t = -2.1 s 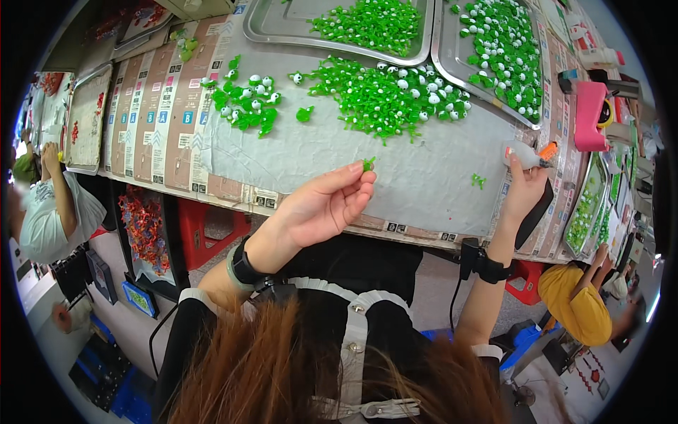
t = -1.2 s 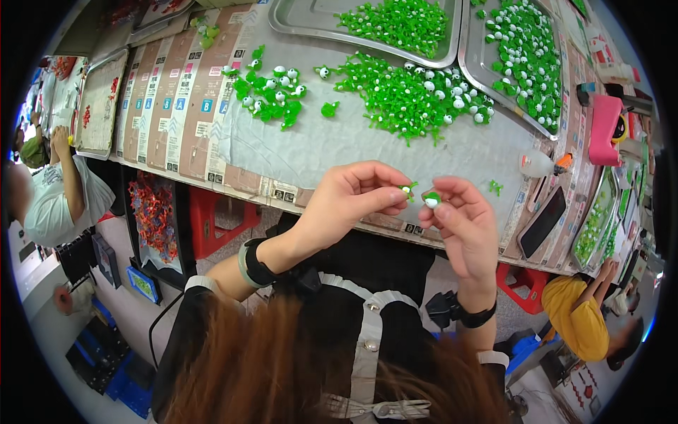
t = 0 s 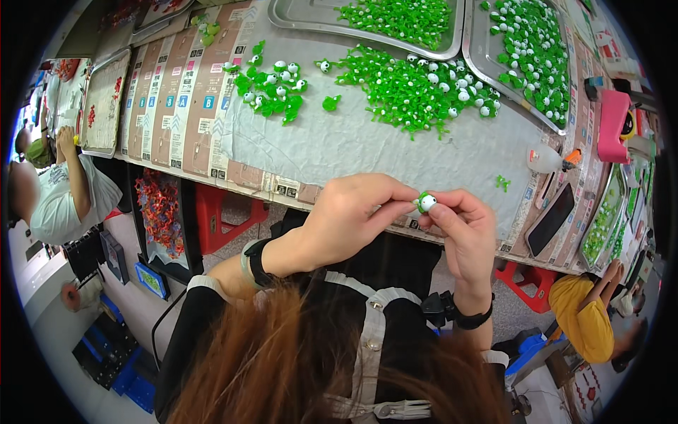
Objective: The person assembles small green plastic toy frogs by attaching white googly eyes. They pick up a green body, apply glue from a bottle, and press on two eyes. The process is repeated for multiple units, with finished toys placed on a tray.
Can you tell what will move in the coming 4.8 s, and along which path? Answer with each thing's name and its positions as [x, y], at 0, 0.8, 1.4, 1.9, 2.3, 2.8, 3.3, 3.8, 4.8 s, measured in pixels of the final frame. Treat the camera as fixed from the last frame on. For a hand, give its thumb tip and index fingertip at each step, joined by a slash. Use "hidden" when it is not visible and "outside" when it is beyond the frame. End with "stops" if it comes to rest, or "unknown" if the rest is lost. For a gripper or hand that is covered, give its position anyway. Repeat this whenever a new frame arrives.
small green toy body: [417, 202] [419, 219] [420, 231] [425, 219] [430, 223] [432, 206] stops
green and white toy head: [427, 202] [440, 229] [434, 231] [438, 222] [440, 223] [444, 210] [443, 205] [440, 203] [445, 201]
left hand: [403, 206]/[409, 194] [412, 228]/[427, 219] [414, 237]/[428, 223] [417, 226]/[425, 213] [418, 228]/[424, 216] [424, 212]/[431, 198] [425, 202]/[434, 197] [421, 195]/[430, 200] [425, 207]/[435, 187]
right hand: [436, 207]/[430, 197] [439, 234]/[440, 217] [438, 235]/[435, 221] [441, 230]/[440, 215] [439, 229]/[445, 214] [451, 219]/[446, 207] [450, 213]/[449, 198] [450, 205]/[443, 200] [448, 210]/[454, 190]

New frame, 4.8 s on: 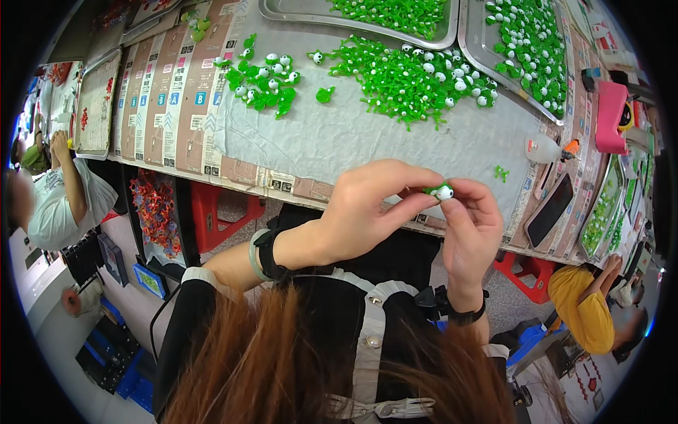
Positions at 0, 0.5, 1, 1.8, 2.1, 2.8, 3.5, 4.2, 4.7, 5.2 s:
translucent glue bottle: [545, 149] [545, 149] [545, 149] [545, 149] [545, 149] [545, 149] [557, 156] [484, 210] [477, 213] [487, 223]
small green toy body: [431, 192] [432, 196] [427, 193] [425, 208] [427, 192] [378, 145] [354, 113] [331, 86] stops
green and white toy head: [444, 192] [441, 196] [438, 194] [437, 206] [438, 192] [386, 145] [354, 115] [322, 89] stops
left hand: [424, 198]/[433, 178] [424, 204]/[433, 185] [420, 203]/[427, 185] [418, 214]/[428, 195] [420, 200]/[428, 182] [366, 149]/[365, 145] [371, 113]/[378, 101] [380, 153]/[392, 151] [382, 156]/[395, 155] [387, 161]/[391, 152]
right hand: [447, 201]/[453, 181] [450, 202]/[448, 191] [448, 198]/[444, 189] [448, 210]/[444, 200] [451, 197]/[445, 186] [479, 182]/[474, 167] [545, 154]/[551, 146] [469, 235]/[512, 206] [457, 237]/[506, 212] [478, 246]/[514, 220]

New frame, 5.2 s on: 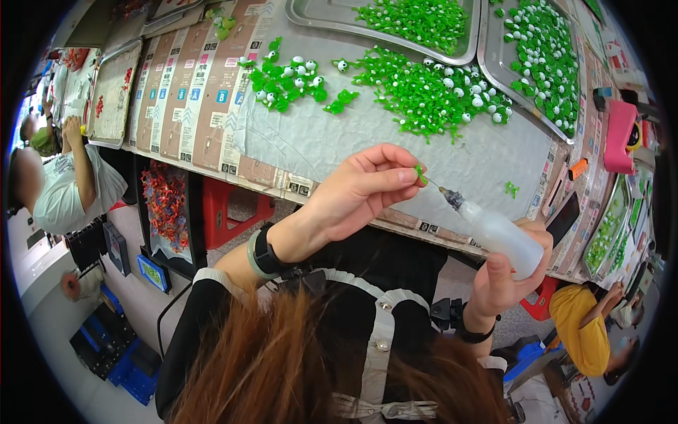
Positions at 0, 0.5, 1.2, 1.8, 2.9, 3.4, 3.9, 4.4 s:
translucent glue bottle: [499, 235] [495, 233] [561, 169] stops
small green toy body: [421, 174] [422, 174] [407, 147] [413, 168] [438, 194] [436, 207] [437, 222] [438, 209]
green and white toy head: hidden hidden hidden hidden [451, 199] [446, 210] [445, 224] [450, 211]
left hand: [406, 172]/[409, 163] [407, 173]/[409, 163] [395, 148]/[403, 143] [400, 163]/[409, 158] [422, 195]/[425, 182] [421, 209]/[426, 199] [425, 224]/[431, 214] [431, 219]/[442, 203]
right hand: [488, 258]/[522, 235] [482, 254]/[517, 233] [555, 170]/[573, 173] [509, 132]/[508, 122] [458, 210]/[461, 193] [451, 221]/[454, 209] [446, 233]/[452, 226] [458, 217]/[458, 207]

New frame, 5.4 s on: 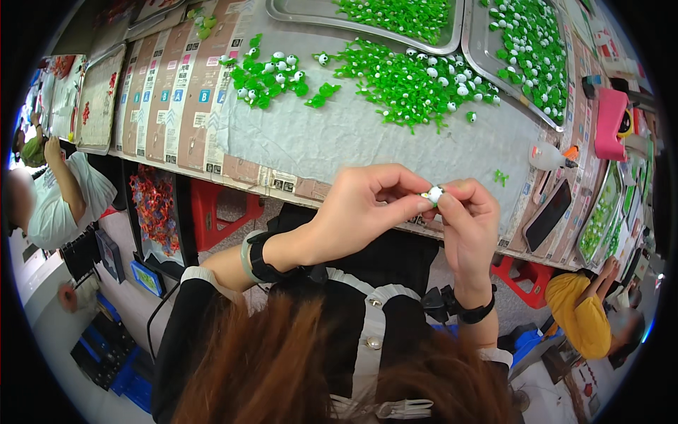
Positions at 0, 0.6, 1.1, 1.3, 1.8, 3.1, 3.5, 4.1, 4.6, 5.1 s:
translucent glue bottle: [548, 157] [548, 157] [548, 157] [548, 157] [549, 157] [491, 223] [497, 229] [486, 224] [542, 153] [540, 153]
small green toy body: [426, 195] [433, 196] [432, 199] [428, 192] [304, 124] stops
green and white toy head: [435, 195] [443, 194] [441, 192] [436, 187] [299, 116] stops
small green toy body: hidden hidden hidden hidden hidden [415, 163] [414, 165] [415, 169] [403, 151] [411, 161]
left hand: [425, 203]/[430, 191] [422, 204]/[429, 187] [418, 213]/[425, 209] [411, 201]/[417, 196] [388, 122]/[387, 113] [394, 161]/[407, 161] [397, 163]/[405, 154] [397, 166]/[405, 156] [389, 151]/[398, 149] [396, 159]/[405, 156]
right hand: [443, 196]/[444, 193] [448, 206]/[455, 191] [449, 208]/[455, 188] [446, 206]/[453, 179] [541, 163]/[561, 159] [469, 245]/[516, 220] [483, 255]/[523, 225] [472, 245]/[511, 225] [537, 156]/[555, 152] [478, 124]/[475, 107]

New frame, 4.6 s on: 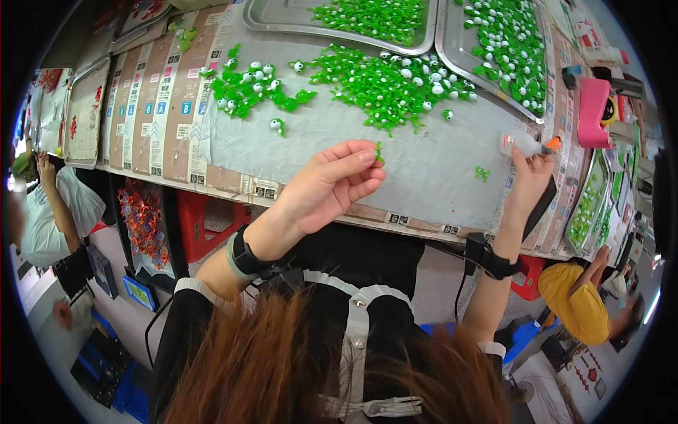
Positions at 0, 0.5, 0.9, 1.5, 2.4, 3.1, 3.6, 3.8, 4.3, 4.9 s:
translucent glue bottle: [521, 145] [517, 144] [517, 144] [517, 144] [517, 144] [517, 144] [517, 144] [517, 144] [521, 144] [510, 168]
small green toy body: [378, 153] [386, 161] [395, 167] [403, 188] [399, 194] [403, 194] [399, 184] [377, 167] [348, 136] [316, 104]
green and white toy head: [447, 114] [447, 116] [425, 171] [410, 190] [407, 194] [405, 187] [410, 182] [385, 166] [348, 133] [307, 100]
left hand: [363, 153]/[373, 151] [371, 161]/[380, 157] [380, 171]/[387, 162] [388, 193]/[393, 181] [397, 197]/[403, 190] [394, 189]/[399, 188] [398, 191]/[404, 172] [368, 174]/[371, 158] [336, 104]/[337, 95] [359, 136]/[366, 132]
right hand: [516, 149]/[536, 143] [454, 121]/[450, 105] [437, 174]/[429, 157] [420, 198]/[420, 186] [421, 192]/[416, 189] [418, 181]/[410, 185] [421, 185]/[421, 166] [437, 186]/[444, 164] [514, 153]/[531, 146] [521, 182]/[507, 156]

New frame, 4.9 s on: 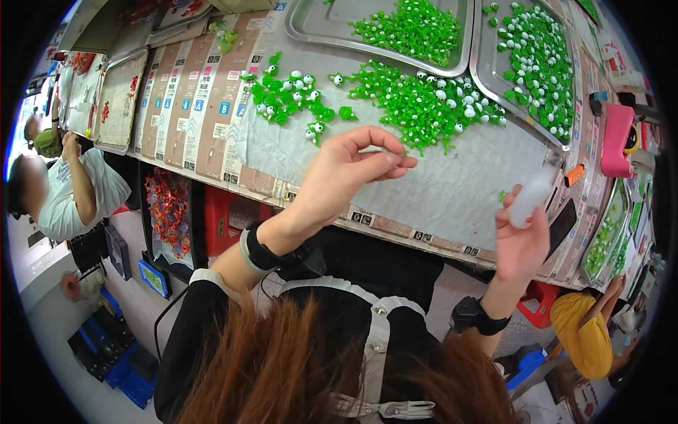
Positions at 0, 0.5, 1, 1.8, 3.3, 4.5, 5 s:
translucent glue bottle: [533, 195] [475, 189] [466, 195] [486, 239] [554, 194] [540, 177] [540, 177]
small green toy body: [405, 155] [418, 176] [424, 192] [420, 183] [407, 171] [428, 190] [431, 207]
green and white toy head: hidden hidden hidden hidden hidden [453, 200] [441, 209]
left hand: [393, 153]/[400, 150] [408, 180]/[423, 166] [415, 193]/[428, 176] [401, 182]/[412, 183] [393, 172]/[400, 162] [414, 194]/[420, 181] [418, 212]/[422, 201]
right hand: [542, 209]/[532, 182] [481, 202]/[478, 175] [475, 207]/[480, 180] [472, 262]/[518, 236] [552, 198]/[562, 193] [462, 208]/[459, 186] [446, 222]/[451, 205]

